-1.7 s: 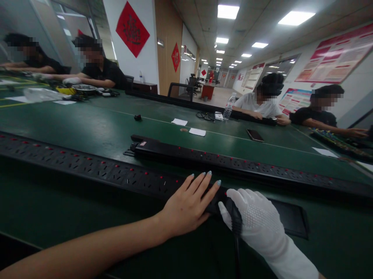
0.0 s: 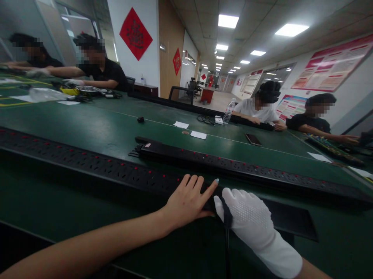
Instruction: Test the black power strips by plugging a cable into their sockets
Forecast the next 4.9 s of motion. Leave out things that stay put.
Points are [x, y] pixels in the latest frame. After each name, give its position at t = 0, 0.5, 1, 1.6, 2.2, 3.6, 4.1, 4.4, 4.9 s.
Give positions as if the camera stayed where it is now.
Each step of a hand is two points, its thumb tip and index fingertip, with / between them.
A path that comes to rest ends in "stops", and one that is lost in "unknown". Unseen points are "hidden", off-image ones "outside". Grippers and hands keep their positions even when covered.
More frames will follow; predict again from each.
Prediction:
long black power strip: [150, 181] [150, 177] [158, 181] [157, 181] hidden [159, 181] stops
right hand: [221, 196]/[228, 199] [223, 198]/[230, 191] [222, 203]/[225, 192] stops

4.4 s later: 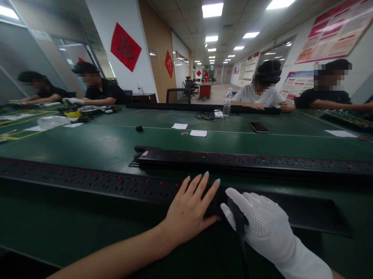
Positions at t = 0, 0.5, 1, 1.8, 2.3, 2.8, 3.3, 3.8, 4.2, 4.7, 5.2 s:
black plug with cable: [239, 219] [239, 219] [239, 218] [239, 218] [241, 219] [263, 223] [270, 228] [270, 230] [255, 214] [241, 220] [242, 224]
left hand: [218, 215]/[219, 182] [218, 215]/[219, 182] [218, 214]/[218, 181] [219, 215]/[219, 181] [212, 214]/[218, 186] [228, 217]/[234, 189] [216, 216]/[218, 184] [215, 217]/[217, 185] [216, 214]/[216, 183] stops
right hand: [229, 206]/[229, 192] [229, 207]/[229, 192] [229, 206]/[229, 190] [229, 206]/[229, 191] [227, 202]/[227, 192] [246, 207]/[246, 194] [248, 206]/[249, 197] [248, 216]/[243, 201] [233, 198]/[238, 193] [226, 204]/[233, 192] [228, 204]/[230, 196]

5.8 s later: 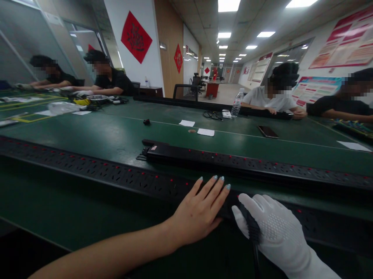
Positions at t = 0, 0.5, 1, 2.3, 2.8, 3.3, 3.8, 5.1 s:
long black power strip: [166, 188] [166, 188] [166, 188] [155, 174] [152, 174] [151, 171] [163, 171] [184, 181]
black plug with cable: [253, 229] [253, 227] [252, 224] [267, 209] [268, 208] [267, 205] [266, 203] [268, 218]
left hand: [223, 216]/[229, 187] [223, 216]/[229, 188] [224, 218]/[230, 188] [236, 211]/[246, 192] [206, 205]/[214, 180] [113, 166]/[120, 152] [121, 161]/[126, 147] [216, 201]/[218, 174]
right hand: [238, 208]/[240, 199] [237, 209]/[239, 197] [246, 216]/[239, 195] [258, 206]/[255, 185] [258, 205]/[252, 185] unknown

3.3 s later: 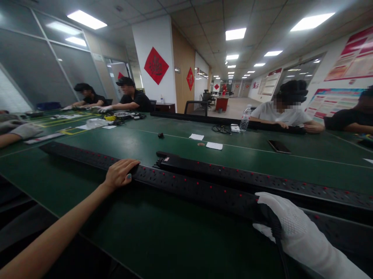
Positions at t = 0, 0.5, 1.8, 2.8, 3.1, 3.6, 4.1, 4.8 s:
long black power strip: [163, 181] [174, 180] [192, 191] stops
black plug with cable: [273, 222] [273, 219] [274, 234] stops
left hand: [133, 174]/[139, 162] [139, 170]/[144, 158] [222, 213]/[224, 186] stops

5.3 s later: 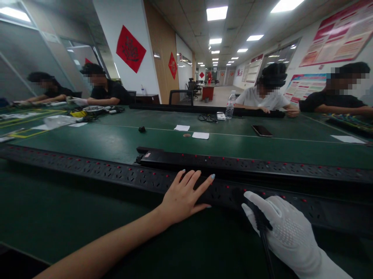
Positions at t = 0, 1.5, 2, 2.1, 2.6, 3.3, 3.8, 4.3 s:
black plug with cable: [260, 218] [265, 215] [265, 201] [252, 189] [243, 189] [236, 203] [234, 201] [237, 198]
right hand: [248, 209]/[247, 193] [248, 202]/[251, 192] [245, 187]/[243, 187] [235, 182]/[235, 184] [228, 181]/[231, 178] [225, 190]/[228, 181] [226, 202]/[228, 176] [231, 202]/[232, 180]

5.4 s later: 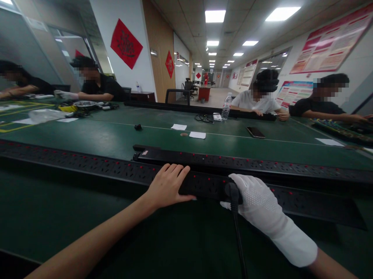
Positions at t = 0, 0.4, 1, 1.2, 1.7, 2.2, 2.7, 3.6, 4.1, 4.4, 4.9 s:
black plug with cable: [234, 196] [233, 196] [233, 196] [233, 196] [233, 196] [234, 196] [233, 196] [233, 197] [233, 198] [232, 204] [251, 200]
left hand: [195, 197]/[190, 168] [195, 197]/[190, 168] [195, 197]/[190, 168] [194, 197]/[190, 168] [195, 197]/[189, 168] [195, 197]/[189, 168] [194, 197]/[190, 168] [194, 197]/[189, 168] [196, 198]/[190, 169] [196, 198]/[189, 169] [194, 198]/[201, 171]
right hand: [228, 199]/[230, 177] [228, 199]/[230, 177] [228, 200]/[230, 178] [227, 199]/[230, 178] [227, 200]/[230, 178] [228, 200]/[230, 178] [227, 200]/[230, 178] [228, 199]/[230, 177] [225, 198]/[229, 177] [222, 192]/[224, 184] [234, 186]/[231, 182]

